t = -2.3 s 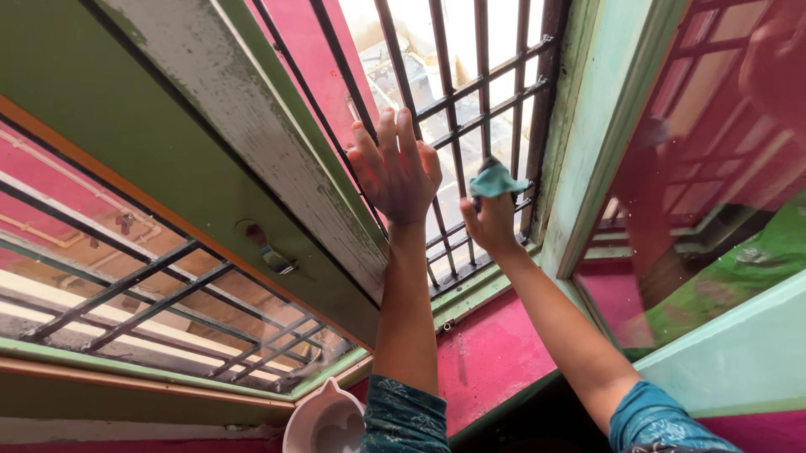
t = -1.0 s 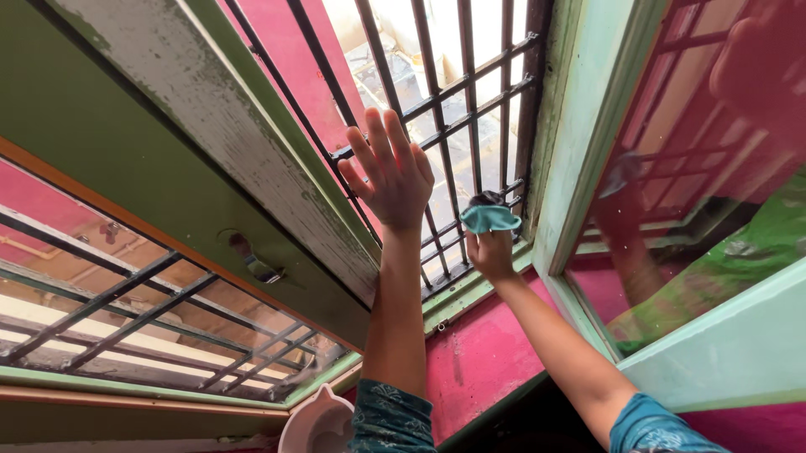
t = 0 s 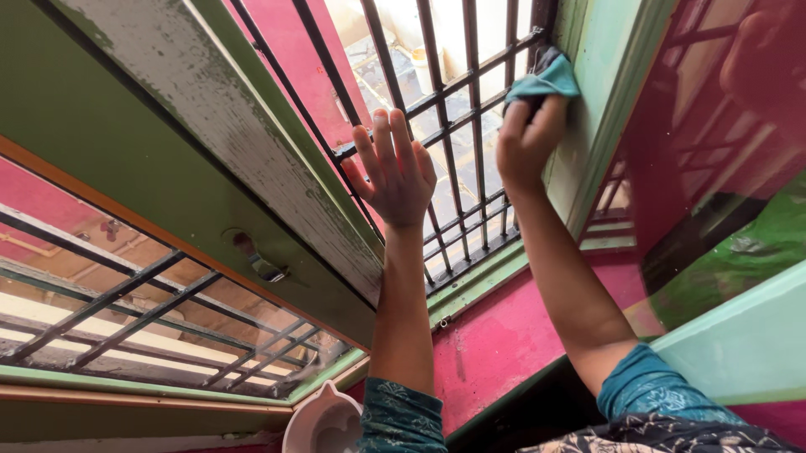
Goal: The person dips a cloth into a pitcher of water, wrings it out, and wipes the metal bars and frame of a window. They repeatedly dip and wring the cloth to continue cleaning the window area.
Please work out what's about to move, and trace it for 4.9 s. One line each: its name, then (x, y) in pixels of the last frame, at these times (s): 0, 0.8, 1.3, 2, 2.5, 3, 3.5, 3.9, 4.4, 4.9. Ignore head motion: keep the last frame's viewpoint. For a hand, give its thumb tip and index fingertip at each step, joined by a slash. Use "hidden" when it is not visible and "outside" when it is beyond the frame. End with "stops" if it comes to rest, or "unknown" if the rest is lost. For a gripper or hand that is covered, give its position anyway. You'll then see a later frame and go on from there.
teal and black cloth: (544, 79) (521, 165) (513, 199) (503, 207) (516, 191) (505, 205) (502, 219) (478, 230) (481, 228) (471, 236)
left hand: (409, 142)/(392, 111) (409, 142)/(393, 110) (412, 141)/(394, 109) (440, 227)/(419, 213) (448, 227)/(432, 224) (446, 223)/(434, 228) stops
right hand: (526, 106)/(531, 89) (495, 178)/(503, 161) (497, 220)/(513, 195) (497, 202)/(513, 184) (504, 208)/(519, 188) (503, 230)/(503, 208) (504, 203)/(496, 208) (471, 249)/(480, 236) (470, 249)/(479, 226) (471, 239)/(469, 230)

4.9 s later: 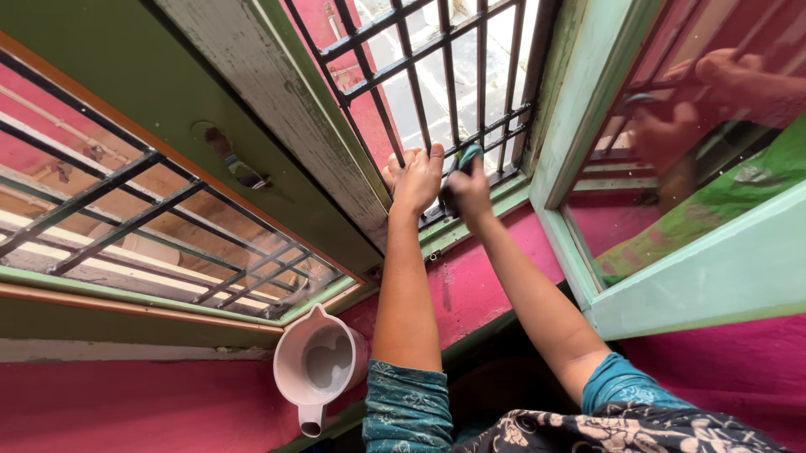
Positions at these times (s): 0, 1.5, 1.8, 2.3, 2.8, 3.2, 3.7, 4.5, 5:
teal and black cloth: (465, 166) (451, 182) (454, 166) (442, 185) (447, 190) (444, 211) (423, 203) (425, 207) hidden
left hand: (437, 146)/(431, 155) (427, 143)/(431, 147) (422, 141)/(427, 144) (429, 146)/(428, 142) (430, 148)/(434, 152) (438, 191)/(431, 162) (426, 163)/(423, 161) (419, 161)/(404, 158) (423, 166)/(413, 170)
right hand: (464, 169)/(464, 160) (448, 173)/(445, 168) (459, 186)/(454, 168) (420, 202)/(433, 190) (442, 212)/(444, 203) (425, 187)/(421, 187) (417, 223)/(410, 203) (433, 226)/(423, 216) (416, 232)/(409, 216)

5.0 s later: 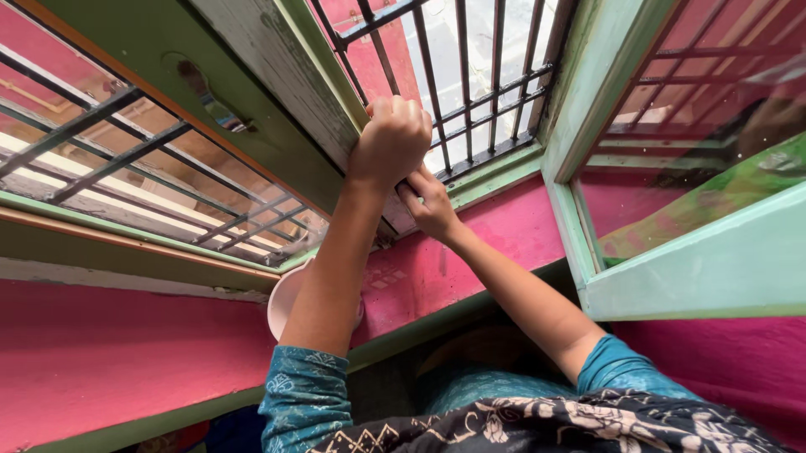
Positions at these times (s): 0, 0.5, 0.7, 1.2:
left hand: (413, 122)/(402, 125) (420, 131)/(412, 133) (433, 134)/(420, 127) (419, 118)/(406, 131)
right hand: (405, 193)/(399, 176) (395, 176)/(395, 170) (402, 204)/(398, 197) (485, 176)/(484, 169)

